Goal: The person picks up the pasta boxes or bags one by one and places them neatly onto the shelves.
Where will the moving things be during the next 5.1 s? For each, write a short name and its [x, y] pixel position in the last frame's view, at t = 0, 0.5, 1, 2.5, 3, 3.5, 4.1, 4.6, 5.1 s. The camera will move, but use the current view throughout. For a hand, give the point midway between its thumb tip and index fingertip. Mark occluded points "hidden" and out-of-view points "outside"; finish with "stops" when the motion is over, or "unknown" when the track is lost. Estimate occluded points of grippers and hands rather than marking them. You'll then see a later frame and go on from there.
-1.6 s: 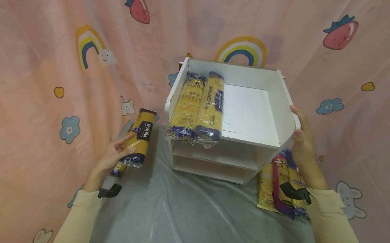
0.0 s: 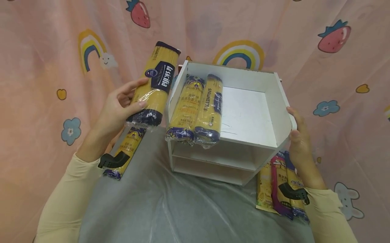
yellow La Sicilia spaghetti bag with dark label: [157, 84] [187, 82] [212, 91] [231, 113] stops
left hand: [154, 92] [185, 88] [215, 95] [235, 115] [232, 118] [231, 119] [212, 111] [178, 103] [154, 114]

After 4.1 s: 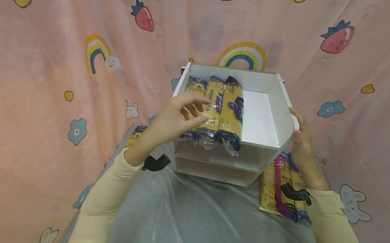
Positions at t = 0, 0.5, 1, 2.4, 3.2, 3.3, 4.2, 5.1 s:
yellow spaghetti bag with purple patterned ends: [132, 140] [132, 140] [132, 140] [132, 140] [135, 147] [135, 147] [136, 147] [139, 146]
left hand: [214, 111] [180, 103] [157, 115] [135, 148] [133, 156] [133, 157] [133, 157] [136, 156]

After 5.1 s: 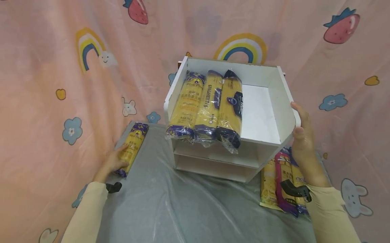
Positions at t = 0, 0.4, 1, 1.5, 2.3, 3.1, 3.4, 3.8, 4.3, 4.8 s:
yellow spaghetti bag with purple patterned ends: [131, 148] [133, 150] [136, 150] [137, 151] [138, 138] [139, 115] [138, 102] [139, 87] [151, 79] [166, 72]
left hand: [135, 154] [140, 153] [143, 154] [144, 154] [143, 143] [144, 121] [142, 107] [143, 92] [155, 81] [170, 76]

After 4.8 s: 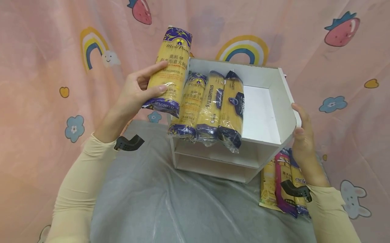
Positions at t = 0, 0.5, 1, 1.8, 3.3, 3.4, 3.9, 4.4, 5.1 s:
yellow spaghetti bag with purple patterned ends: [170, 72] [190, 70] [216, 79] [244, 96] [254, 115] stops
left hand: [173, 75] [192, 74] [220, 81] [252, 95] [258, 120] [257, 121] [255, 117] [231, 102] [185, 97]

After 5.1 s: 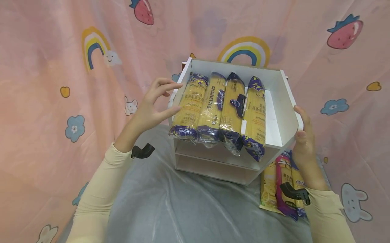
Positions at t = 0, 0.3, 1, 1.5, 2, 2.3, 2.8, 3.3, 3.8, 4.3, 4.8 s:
right hand: [299, 118] [299, 118] [303, 121] [316, 153] [314, 178] [310, 183] [308, 184] [308, 183] [307, 184] [309, 185] [311, 188]

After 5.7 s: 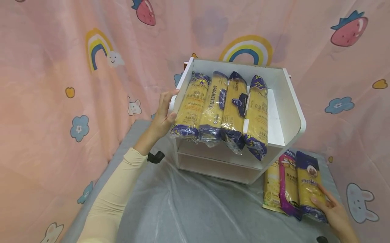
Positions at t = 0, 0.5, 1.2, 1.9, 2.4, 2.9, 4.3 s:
blue and yellow Ankara spaghetti bag: [311, 185] [321, 174] [331, 150] [336, 112] [319, 97] [290, 97] [245, 152]
right hand: [319, 188] [329, 180] [342, 161] [356, 130] [348, 109] [327, 108] [280, 155]

